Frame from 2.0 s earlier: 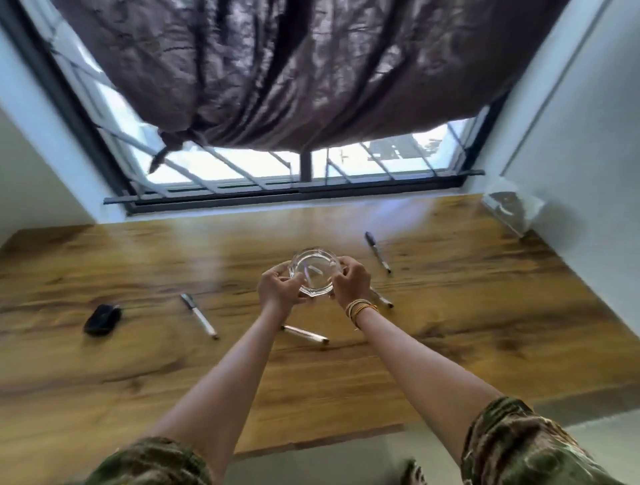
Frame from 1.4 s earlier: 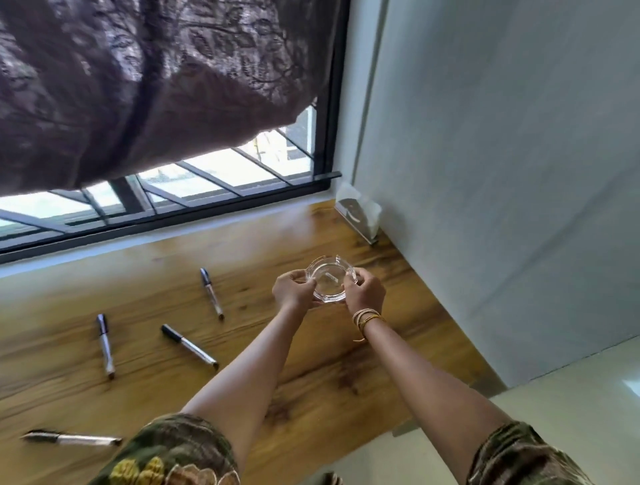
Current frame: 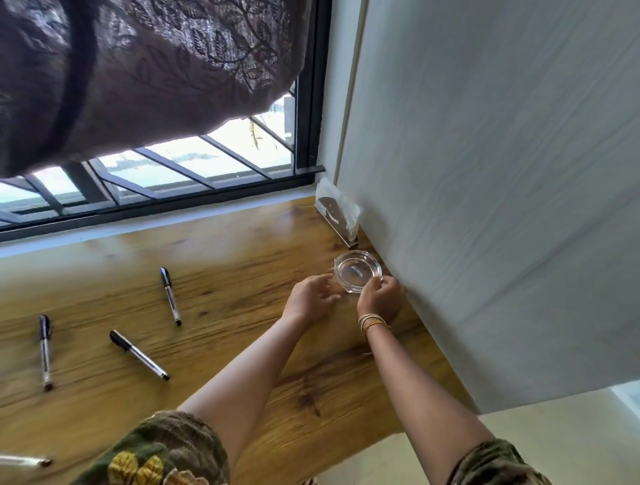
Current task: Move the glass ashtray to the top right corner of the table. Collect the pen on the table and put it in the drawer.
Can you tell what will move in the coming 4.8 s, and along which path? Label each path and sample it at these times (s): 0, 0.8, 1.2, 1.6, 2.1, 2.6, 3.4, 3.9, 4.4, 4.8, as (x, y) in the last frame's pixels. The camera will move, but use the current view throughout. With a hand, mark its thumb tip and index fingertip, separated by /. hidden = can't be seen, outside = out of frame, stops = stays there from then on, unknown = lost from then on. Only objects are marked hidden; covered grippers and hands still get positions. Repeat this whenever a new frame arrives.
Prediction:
wooden drawer: (450, 425) (450, 425) (450, 425) (450, 425) (450, 425) (283, 450) outside outside outside outside
left hand: (335, 302)/(329, 281) outside/(157, 459) outside outside outside outside outside outside outside outside
right hand: (377, 280)/(378, 282) (228, 471)/(232, 443) outside outside outside outside outside outside outside outside

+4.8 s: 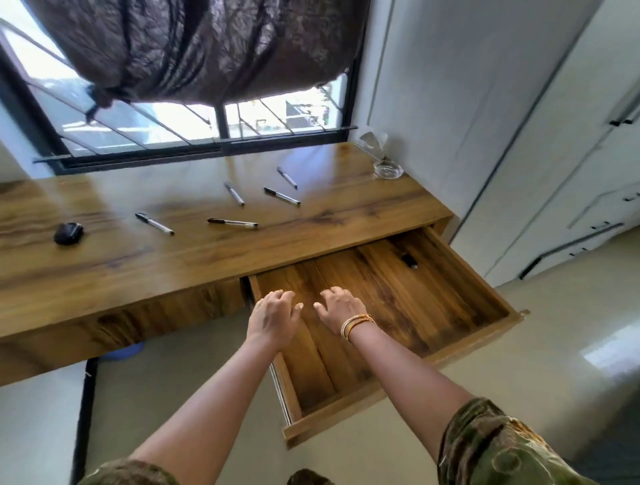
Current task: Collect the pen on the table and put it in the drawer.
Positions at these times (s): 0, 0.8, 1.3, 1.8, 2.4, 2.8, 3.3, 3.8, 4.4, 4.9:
black-capped pen: (233, 222) (233, 222) (187, 207) (193, 201) (210, 201) (212, 204) (211, 205) stops
black-capped pen: (234, 194) (234, 194) (234, 194) (232, 190) (215, 202) (216, 205) (216, 206) stops
black-capped pen: (282, 196) (282, 196) (282, 196) (282, 196) (282, 196) (282, 196) (232, 206) (218, 207) stops
black-capped pen: (287, 178) (287, 178) (287, 178) (287, 178) (287, 178) (287, 178) (287, 178) (287, 178) (285, 176) (222, 205)
left hand: (297, 300)/(290, 290) (178, 238)/(181, 238) (177, 219)/(181, 222) (196, 201)/(196, 200) (213, 200)/(213, 202) (215, 201)/(215, 202) (214, 201)/(215, 203) (213, 200)/(214, 203) (217, 200)/(216, 208) (216, 201)/(217, 207)
right hand: (314, 301)/(321, 293) (234, 225)/(240, 217) (188, 212)/(186, 213) (228, 193)/(237, 193) (214, 205)/(215, 205) (265, 192)/(269, 189) (228, 200)/(230, 200) (213, 201)/(214, 202) (282, 183)/(285, 180) (224, 209)/(226, 205)

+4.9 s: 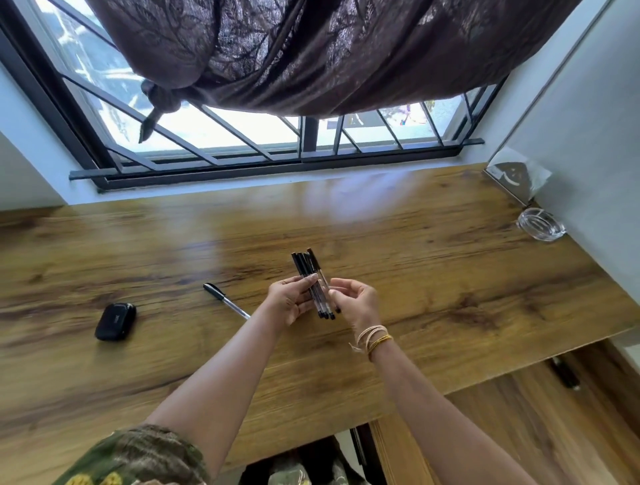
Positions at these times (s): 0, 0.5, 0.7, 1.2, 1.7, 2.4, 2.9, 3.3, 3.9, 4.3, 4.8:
black-capped pen: (307, 285) (249, 299) (205, 314) (156, 332) (192, 338) (365, 424) outside outside (427, 459) (419, 443) (421, 451)
black-capped pen: (312, 285) (257, 296) (215, 311) (169, 328) (209, 330) (371, 404) outside outside (417, 443) (410, 429) (412, 436)
black-capped pen: (318, 286) (265, 294) (227, 307) (184, 324) (222, 324) (375, 395) (483, 474) (484, 484) (415, 436) (408, 424) (412, 433)
black-capped pen: (324, 281) (269, 295) (232, 307) (191, 323) (227, 324) (382, 399) (492, 479) outside (419, 436) (413, 424) (417, 433)
black-capped pen: (230, 304) (230, 304) (229, 303) (227, 301) (232, 324) (389, 403) (502, 483) outside (424, 435) (419, 425) (423, 432)
left hand: (318, 278)/(314, 279) (265, 287)/(273, 292) (230, 300)/(235, 301) (191, 315)/(192, 314) (229, 319)/(232, 321) (391, 388)/(401, 395) (498, 465)/(510, 475) (498, 472)/(498, 475) (411, 453)/(408, 446) (401, 446)/(403, 431) (412, 454)/(398, 438)
right hand: (330, 294)/(332, 285) (279, 309)/(274, 299) (246, 313)/(243, 304) (228, 304)/(236, 304) (223, 326)/(232, 324) (371, 403)/(371, 406) outside/(471, 483) outside (402, 445)/(411, 433) (408, 438)/(415, 433) (429, 438)/(429, 431)

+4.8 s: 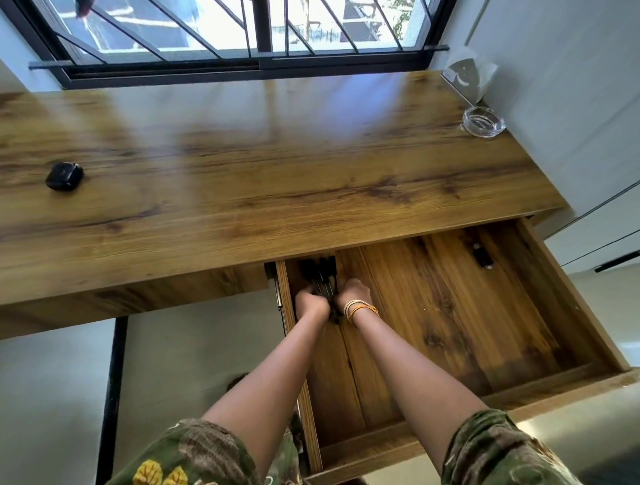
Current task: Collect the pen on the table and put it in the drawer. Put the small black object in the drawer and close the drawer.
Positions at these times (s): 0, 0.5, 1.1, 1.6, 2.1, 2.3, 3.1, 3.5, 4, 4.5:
small black earbud case: (65, 176) (65, 176) (65, 176) (65, 176) (63, 172) (78, 165) (310, 207) (374, 266) (356, 281) (360, 283)
left hand: (318, 297)/(313, 291) (313, 287)/(310, 273) (195, 223)/(207, 215) (82, 201)/(94, 194) (80, 173)/(57, 179) (92, 168)/(81, 167) (299, 226)/(295, 202) (326, 267)/(330, 224) (317, 290)/(331, 227) (316, 289)/(333, 227)
right hand: (341, 293)/(345, 292) (349, 295)/(351, 290) (261, 231)/(251, 230) (130, 192)/(123, 192) (112, 186)/(110, 186) (113, 174)/(119, 176) (316, 200)/(323, 204) (376, 258)/(379, 266) (358, 274)/(366, 282) (375, 291)/(375, 298)

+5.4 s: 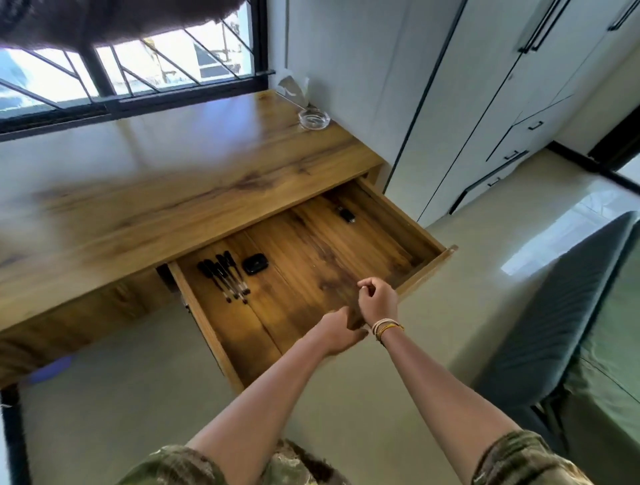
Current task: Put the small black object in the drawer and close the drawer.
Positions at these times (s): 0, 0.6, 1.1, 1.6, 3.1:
wooden drawer: (305, 280) (315, 280) (294, 248) (285, 225) (305, 209)
left hand: (366, 331)/(351, 319) (346, 324)/(343, 312) (302, 271)/(303, 263) (268, 227)/(262, 198) (253, 150)/(234, 133)
right hand: (366, 290)/(360, 286) (373, 292)/(381, 287) (329, 251)/(343, 251) (306, 204)/(308, 212) (273, 148)/(283, 141)

